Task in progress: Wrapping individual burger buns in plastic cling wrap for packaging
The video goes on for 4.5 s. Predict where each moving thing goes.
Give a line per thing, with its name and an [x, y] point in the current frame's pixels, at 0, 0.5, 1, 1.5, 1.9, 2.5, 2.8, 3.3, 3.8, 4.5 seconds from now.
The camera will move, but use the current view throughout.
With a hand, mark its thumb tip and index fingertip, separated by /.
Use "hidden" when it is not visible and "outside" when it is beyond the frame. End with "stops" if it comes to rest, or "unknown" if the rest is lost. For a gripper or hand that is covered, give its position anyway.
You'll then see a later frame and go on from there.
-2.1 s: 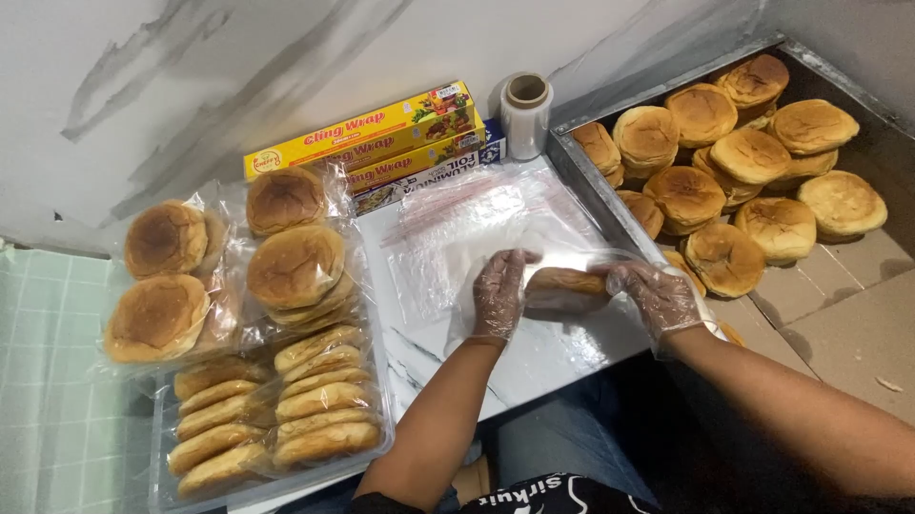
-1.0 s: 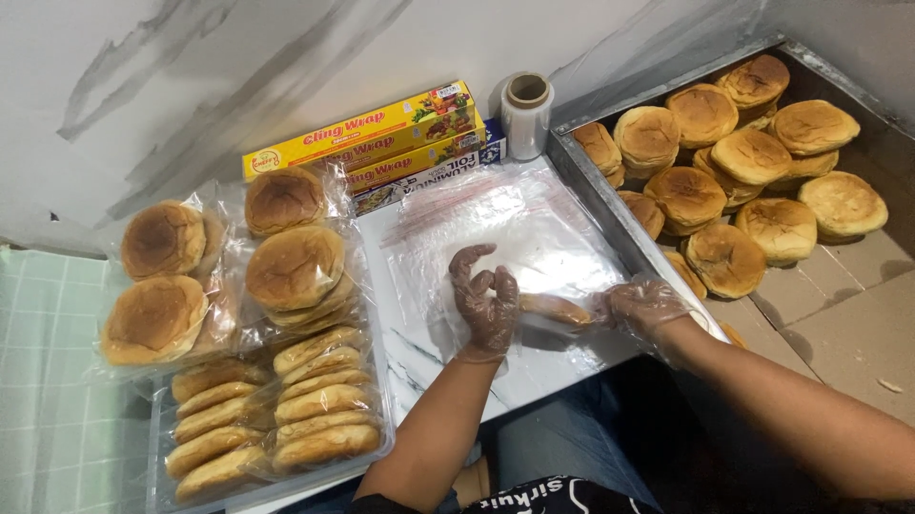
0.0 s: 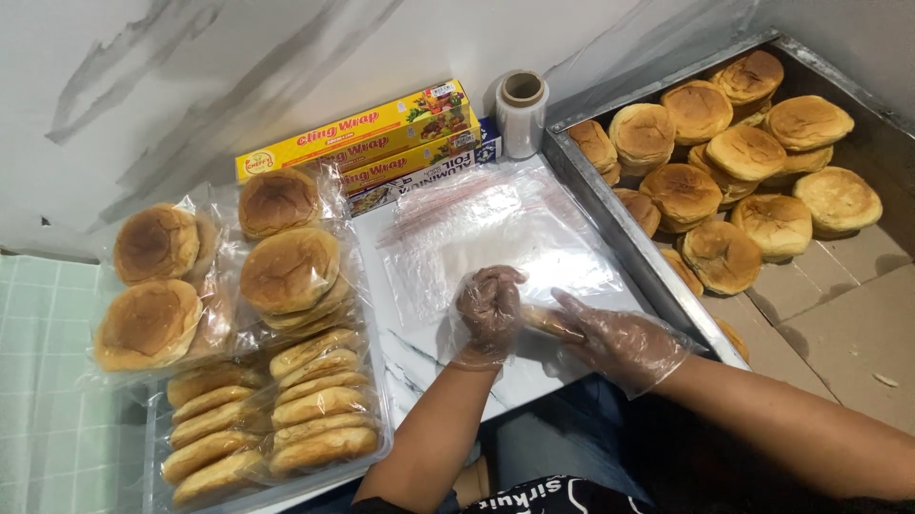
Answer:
burger bun in clear plastic: [550, 323] [574, 266] [573, 317] [574, 320] [576, 325] [509, 271] [166, 242] [151, 233] [152, 239] [144, 230]
left hand: [505, 270]/[518, 298] [512, 257]/[488, 223] [566, 290]/[563, 288] [570, 296]/[545, 293] [581, 297]/[563, 295] [480, 289]/[442, 264] [159, 273]/[68, 274] [155, 261]/[2, 253] [220, 262]/[124, 217] [227, 220]/[119, 182]
right hand: [566, 349]/[553, 295] [592, 274]/[591, 241] [583, 284]/[587, 268] [604, 267]/[602, 247] [636, 236]/[621, 271] [638, 241]/[620, 265] [635, 241]/[626, 266] [629, 246]/[625, 266] stops

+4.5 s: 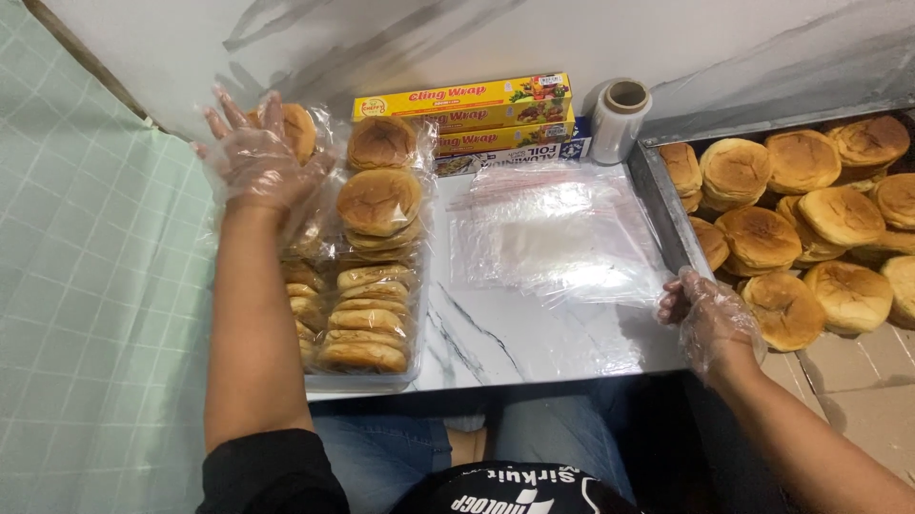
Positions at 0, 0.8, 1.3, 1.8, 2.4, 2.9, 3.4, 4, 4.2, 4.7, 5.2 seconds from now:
clear plastic bag: hidden [560, 242] [560, 242] [547, 233] [552, 222] [597, 281] [605, 306] [611, 321] [605, 334] [602, 324] [596, 337]
left hand: [344, 141]/[272, 89] [584, 272]/[567, 227] [572, 262]/[572, 239] [560, 247]/[548, 225] [558, 229]/[558, 225] [612, 325]/[605, 313] [591, 244]/[591, 243] [601, 263]/[585, 271] [594, 266]/[583, 270] [600, 272]/[588, 272] [604, 271]/[602, 278]
right hand: [686, 271]/[675, 288] [685, 269]/[666, 286] [684, 270]/[672, 287] [682, 270]/[672, 285] [682, 270]/[668, 286] [660, 288]/[675, 246] [651, 308]/[654, 263] [652, 297]/[651, 290] [651, 298]/[650, 289] [626, 310]/[627, 296] [636, 306]/[632, 293]

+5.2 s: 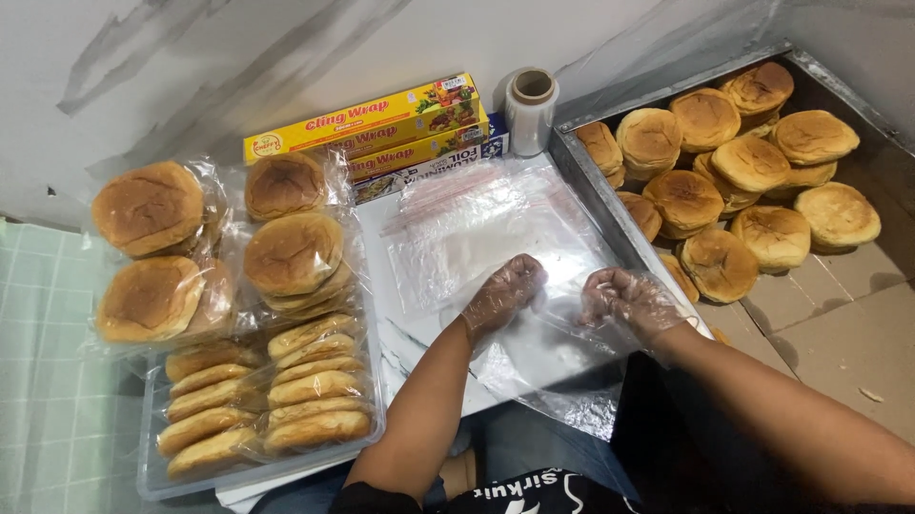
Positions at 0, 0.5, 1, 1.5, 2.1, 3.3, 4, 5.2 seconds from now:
burger bun: [718, 264] [718, 264] [718, 264] [718, 264] [718, 264] [718, 264] [715, 263] [608, 291]
clear plastic bag: [555, 340] [547, 345] [571, 343] [572, 292] [553, 316] [513, 280] [515, 280] [533, 292]
left hand: [547, 274]/[547, 280] [541, 264]/[545, 272] [549, 266]/[540, 254] [567, 336]/[553, 274] [596, 338]/[599, 302] [501, 267]/[520, 242] [507, 258]/[519, 238] [547, 283]/[568, 260]
right hand: [585, 297]/[580, 284] [606, 328]/[579, 293] [580, 329]/[591, 306] [604, 292]/[616, 269] [605, 314]/[594, 303] [704, 243]/[705, 243] [707, 266]/[735, 271] [607, 285]/[614, 260]

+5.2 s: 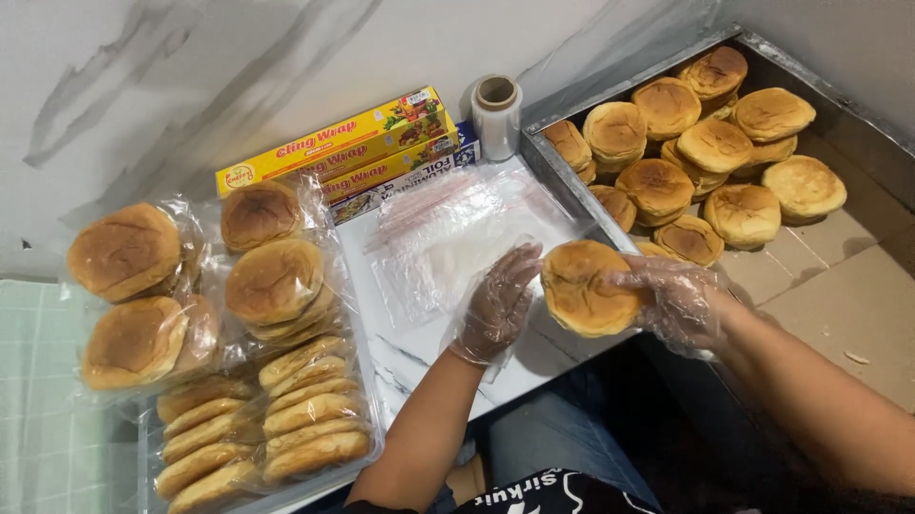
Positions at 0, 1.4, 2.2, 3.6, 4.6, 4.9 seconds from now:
burger bun: [589, 287] [558, 260] [546, 277] [548, 275] [550, 290] [554, 275]
clear plastic bag: [515, 297] [555, 265] [550, 285] [553, 294] [553, 301] [557, 292]
left hand: [529, 286]/[546, 261] [467, 244]/[454, 224] [514, 266]/[505, 240] [521, 271]/[518, 256] [536, 280]/[525, 284] [541, 288]/[529, 277]
right hand: [586, 282]/[591, 257] [575, 282]/[576, 260] [569, 291]/[563, 259] [589, 276]/[588, 255] [573, 299]/[567, 289] [574, 297]/[569, 282]

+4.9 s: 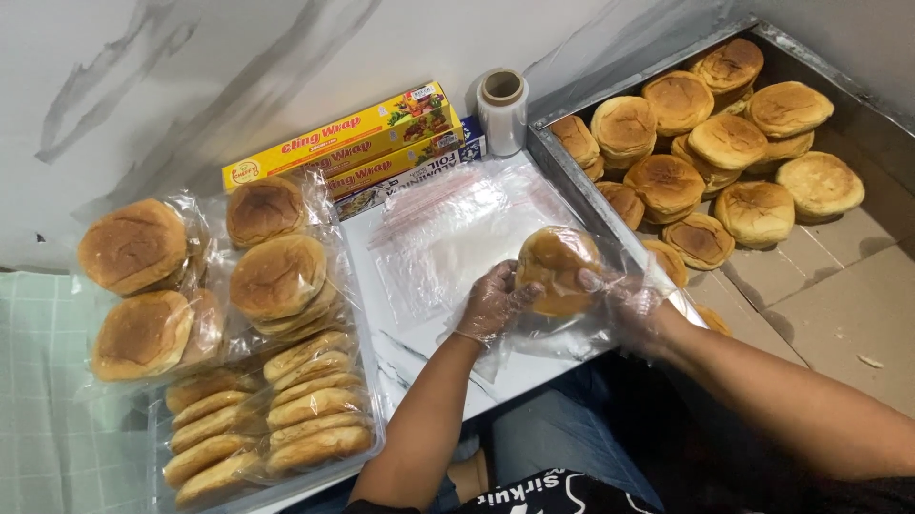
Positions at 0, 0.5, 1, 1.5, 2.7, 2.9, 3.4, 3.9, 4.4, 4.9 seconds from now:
burger bun: [559, 270] [538, 288] [509, 263] [548, 268] [522, 288] [519, 299] [520, 307] [543, 308] [542, 278] [569, 301]
clear plastic bag: [562, 287] [550, 298] [524, 271] [550, 276] [525, 285] [522, 296] [525, 296] [544, 313] [548, 294] [570, 306]
left hand: [546, 283]/[534, 272] [539, 273]/[529, 265] [506, 235]/[500, 235] [516, 254]/[505, 235] [473, 252]/[476, 269] [468, 263]/[464, 292] [471, 277]/[477, 301] [503, 281]/[486, 293] [530, 269]/[530, 268] [570, 294]/[551, 295]
right hand: [579, 292]/[575, 277] [601, 306]/[585, 279] [640, 221]/[615, 219] [607, 248]/[583, 239] [581, 277]/[576, 282] [576, 297]/[573, 305] [558, 321]/[564, 291] [557, 337]/[547, 306] [565, 291]/[571, 289] [637, 229]/[601, 270]

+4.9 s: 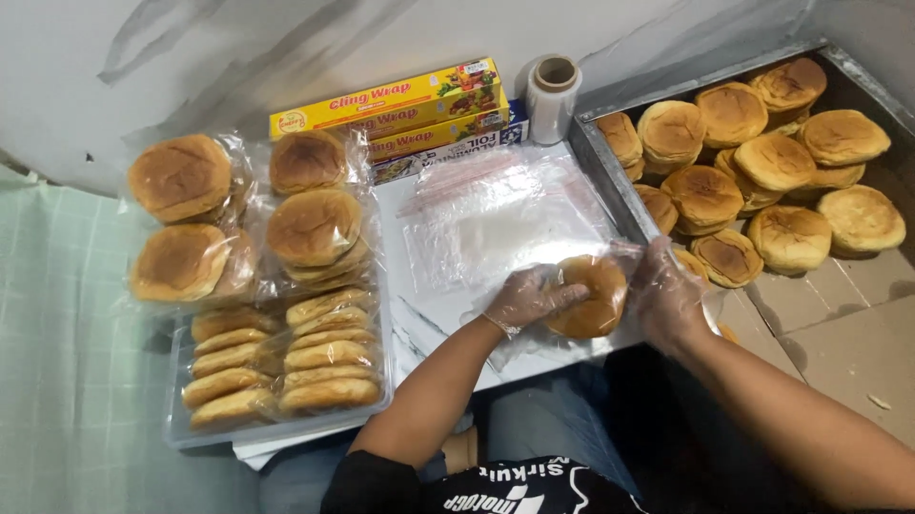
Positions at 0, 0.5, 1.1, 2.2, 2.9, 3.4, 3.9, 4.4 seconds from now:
burger bun: [586, 296] [389, 253] [173, 254] [183, 255] stops
clear plastic bag: [586, 300] [390, 256] [174, 257] [183, 258] stops
clear plastic bag: hidden hidden hidden [517, 239] [512, 241] [506, 235] [539, 215] [584, 276]
left hand: [589, 288]/[569, 287] [369, 257]/[372, 257] [156, 276]/[186, 276] [558, 263]/[536, 225] [533, 257]/[530, 234] [521, 242]/[515, 241] [541, 261]/[535, 256] [563, 283]/[545, 229]
right hand: [667, 233]/[624, 270] [655, 242]/[618, 256] [643, 245]/[615, 261] [613, 267]/[604, 274] [716, 276]/[718, 268] [689, 286]/[695, 266] [724, 220]/[708, 219] [644, 270]/[643, 233]

